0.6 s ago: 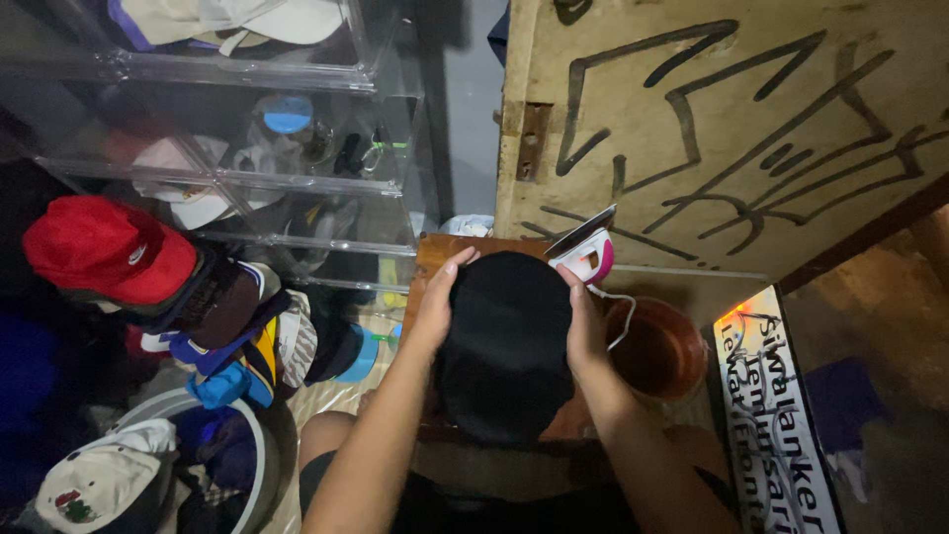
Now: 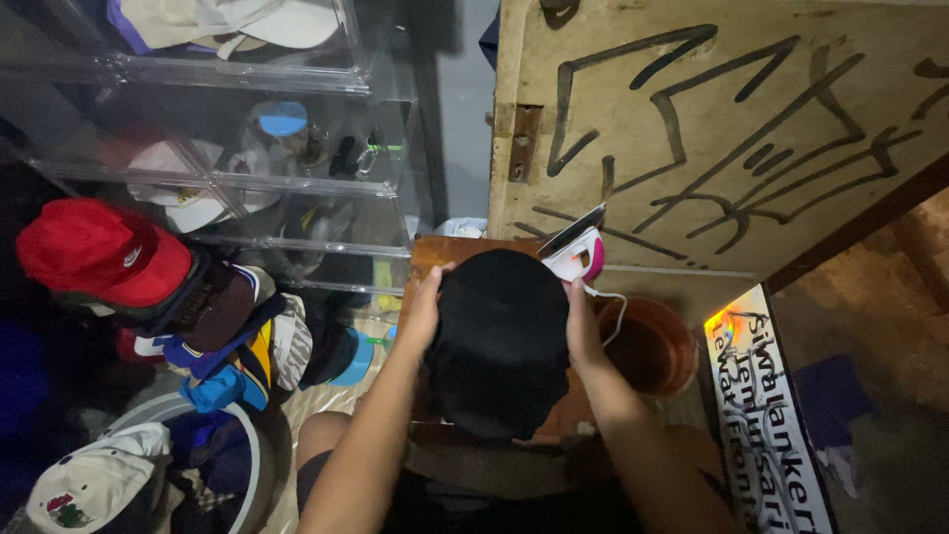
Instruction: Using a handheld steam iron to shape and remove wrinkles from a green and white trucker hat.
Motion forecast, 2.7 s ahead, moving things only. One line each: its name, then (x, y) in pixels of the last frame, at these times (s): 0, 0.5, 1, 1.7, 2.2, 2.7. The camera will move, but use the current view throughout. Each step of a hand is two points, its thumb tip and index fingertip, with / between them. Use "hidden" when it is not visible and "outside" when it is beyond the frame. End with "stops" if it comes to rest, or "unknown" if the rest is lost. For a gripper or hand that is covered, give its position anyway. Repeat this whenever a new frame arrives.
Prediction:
left hand: (441, 266)/(449, 261) (439, 297)/(439, 304) (439, 300)/(445, 306) (432, 345)/(437, 345) (431, 348)/(429, 351) (416, 348)/(410, 331)
right hand: (576, 273)/(559, 265) (569, 296)/(568, 304) (563, 277)/(549, 284) (575, 343)/(568, 340) (564, 332)/(564, 333) (584, 357)/(585, 357)

